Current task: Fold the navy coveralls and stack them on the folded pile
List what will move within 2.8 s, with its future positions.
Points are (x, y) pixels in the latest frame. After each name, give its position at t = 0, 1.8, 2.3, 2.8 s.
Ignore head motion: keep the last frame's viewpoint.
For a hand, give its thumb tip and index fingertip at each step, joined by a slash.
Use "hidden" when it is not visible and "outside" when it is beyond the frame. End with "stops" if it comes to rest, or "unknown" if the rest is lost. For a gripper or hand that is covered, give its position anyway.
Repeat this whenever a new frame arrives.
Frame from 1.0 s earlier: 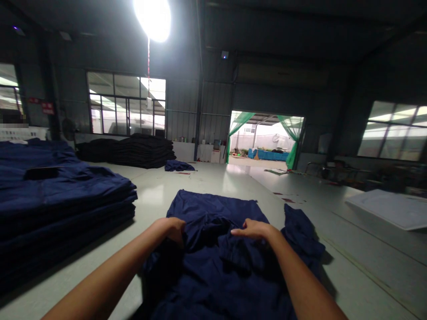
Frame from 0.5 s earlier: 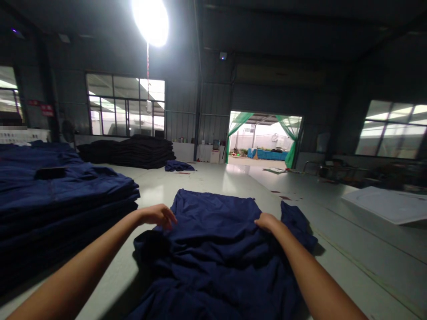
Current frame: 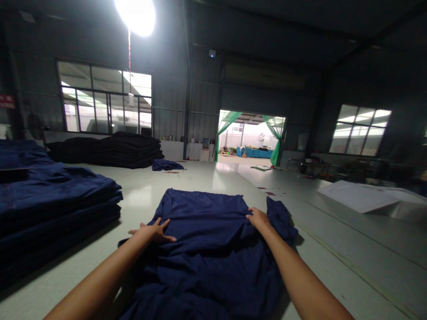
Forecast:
navy coveralls: (206, 249) (194, 244) (191, 241) (190, 242)
left hand: (176, 240)/(168, 222) (167, 196)/(166, 202) unknown
right hand: (248, 214)/(248, 208) (222, 218)/(215, 213) (226, 214)/(227, 220) (224, 218)/(224, 216)

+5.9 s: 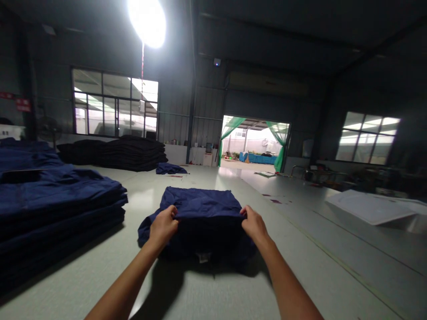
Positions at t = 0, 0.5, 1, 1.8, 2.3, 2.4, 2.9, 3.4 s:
left hand: (174, 220)/(177, 216) (172, 230)/(176, 224) (173, 226)/(177, 226) (193, 236)/(205, 227) (193, 237)/(196, 242) (194, 231)/(196, 235) (195, 230)/(197, 234) (197, 250)/(201, 230)
right hand: (249, 222)/(241, 214) (245, 231)/(237, 220) (244, 231)/(238, 225) (222, 231)/(217, 216) (208, 240)/(205, 242) (205, 240)/(205, 238) (207, 230)/(205, 225) (218, 239)/(217, 226)

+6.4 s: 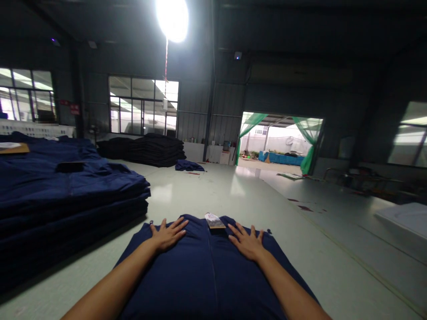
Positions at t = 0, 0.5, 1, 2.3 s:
navy coveralls: (210, 269) (208, 265) (208, 256) (206, 254)
left hand: (184, 234)/(187, 223) (197, 223)/(196, 217) (202, 221)/(204, 218) (204, 221)/(207, 213)

